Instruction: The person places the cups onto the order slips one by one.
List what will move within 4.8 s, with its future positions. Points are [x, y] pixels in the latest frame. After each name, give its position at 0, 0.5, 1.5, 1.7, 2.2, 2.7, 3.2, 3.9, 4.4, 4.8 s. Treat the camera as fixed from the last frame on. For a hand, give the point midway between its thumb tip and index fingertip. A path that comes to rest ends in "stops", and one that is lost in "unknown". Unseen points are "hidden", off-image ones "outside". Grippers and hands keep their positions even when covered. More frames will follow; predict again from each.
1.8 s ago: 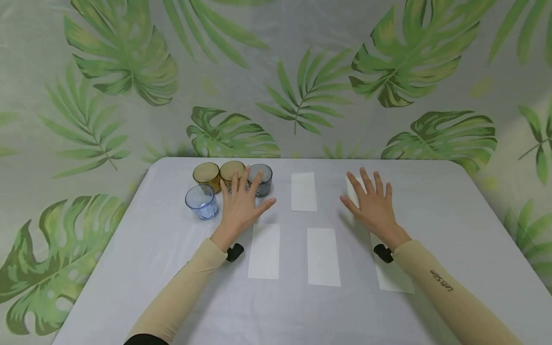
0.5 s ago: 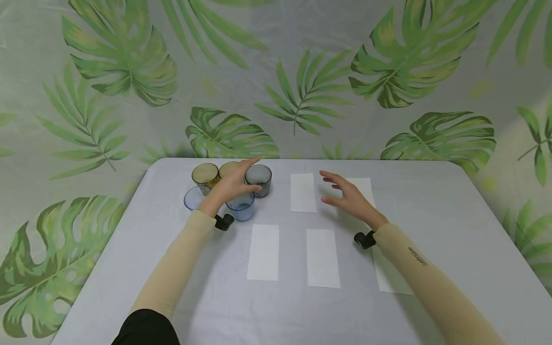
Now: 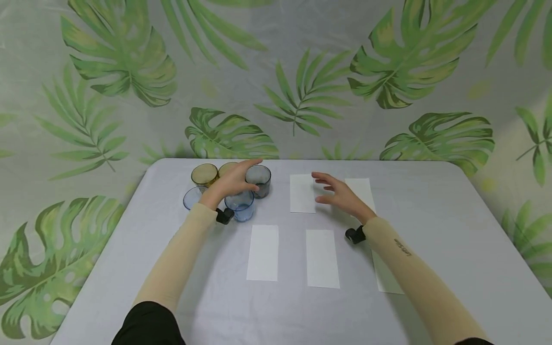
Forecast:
gray glass cup: [259, 179] [259, 179] [261, 179] [261, 177] [278, 177] [293, 182] [299, 186] stops
left hand: [265, 174] [264, 174] [266, 173] [267, 170] [283, 170] [298, 175] [304, 179] [308, 178] [307, 177] [303, 176]

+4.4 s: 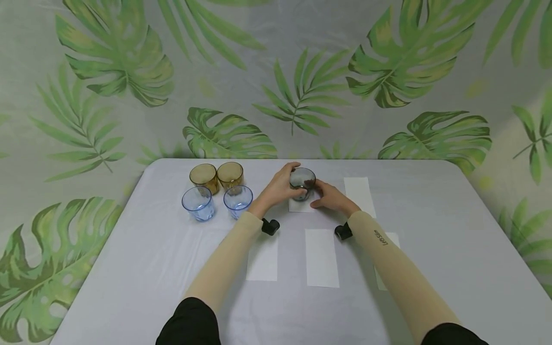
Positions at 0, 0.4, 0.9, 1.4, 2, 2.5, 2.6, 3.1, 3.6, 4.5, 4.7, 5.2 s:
blue glass cup: [238, 201] [238, 201] [238, 201] [238, 201] [238, 201] [238, 201] [238, 201] [240, 203] [242, 203] [282, 204] [290, 204] [317, 204]
left hand: [306, 176] [301, 176] [289, 181] [268, 187] [248, 193] [246, 195] [245, 195] [244, 198] [244, 198] [281, 202] [290, 202] [314, 201]
right hand: [313, 192] [312, 191] [316, 189] [334, 184] [361, 185] [368, 188] [368, 190] [369, 192] stops

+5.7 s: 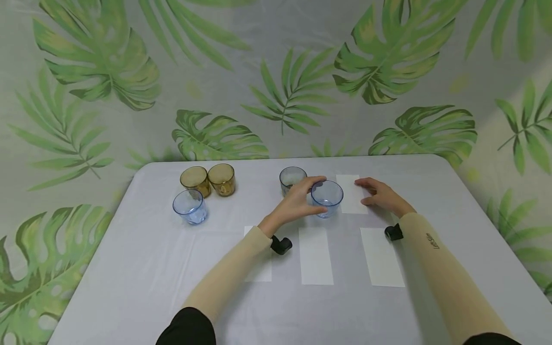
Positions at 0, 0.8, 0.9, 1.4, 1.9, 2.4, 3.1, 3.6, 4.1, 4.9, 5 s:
blue glass cup: [326, 198] [343, 192] [345, 190] [353, 184] stops
left hand: [329, 193] [347, 186] [349, 184] [356, 178] [357, 176] [359, 176] [358, 176] [353, 179] [341, 187] [268, 193] [256, 191]
right hand: [360, 191] [361, 191] [362, 190] [363, 190] [363, 190] [362, 191] [360, 191] [360, 190] [360, 190] [376, 193] [379, 195]

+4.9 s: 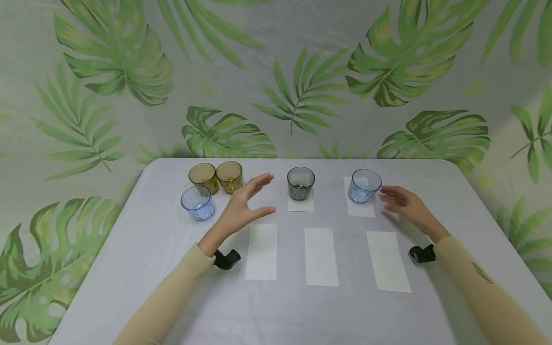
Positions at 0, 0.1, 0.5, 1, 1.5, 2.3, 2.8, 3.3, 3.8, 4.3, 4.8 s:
blue glass cup: [198, 203] [198, 203] [198, 203] [198, 203] [198, 202] [198, 203] [199, 205] [217, 206] [245, 209] [279, 216] [312, 224]
left hand: [276, 192] [264, 190] [227, 191] [203, 197] [198, 200] [200, 199] [202, 201] [220, 202] [247, 205] [281, 213] [314, 221]
right hand: [385, 196] [387, 198] [397, 208] [405, 220] [401, 233] [395, 254] stops

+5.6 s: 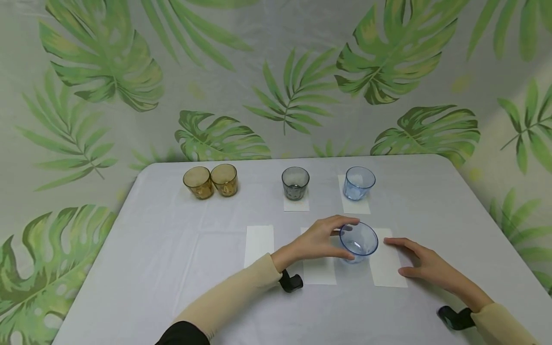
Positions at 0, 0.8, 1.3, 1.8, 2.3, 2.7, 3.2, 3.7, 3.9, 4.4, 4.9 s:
blue glass cup: [357, 242] [388, 248] stops
left hand: [359, 238] [390, 245] [396, 246] [396, 245] [384, 237] [352, 224] [308, 208] [259, 194] [244, 189] [229, 176] [229, 171]
right hand: [391, 253] [394, 255] [396, 254] [396, 253] [394, 252] [395, 249] [401, 243] [392, 236] [384, 234] [361, 235] [345, 238]

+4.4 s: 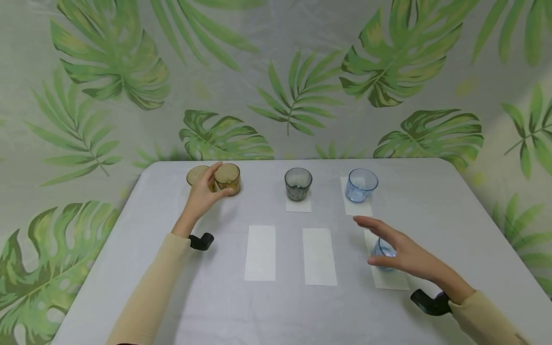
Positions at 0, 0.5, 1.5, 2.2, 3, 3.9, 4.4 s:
amber glass cup: [228, 178] [228, 178] [228, 178] [229, 179] [235, 183] [258, 200] [273, 209]
left hand: [232, 175] [232, 170] [234, 172] [235, 172] [242, 176] [266, 193] [280, 203]
right hand: [363, 237] [347, 239] [332, 249] unknown

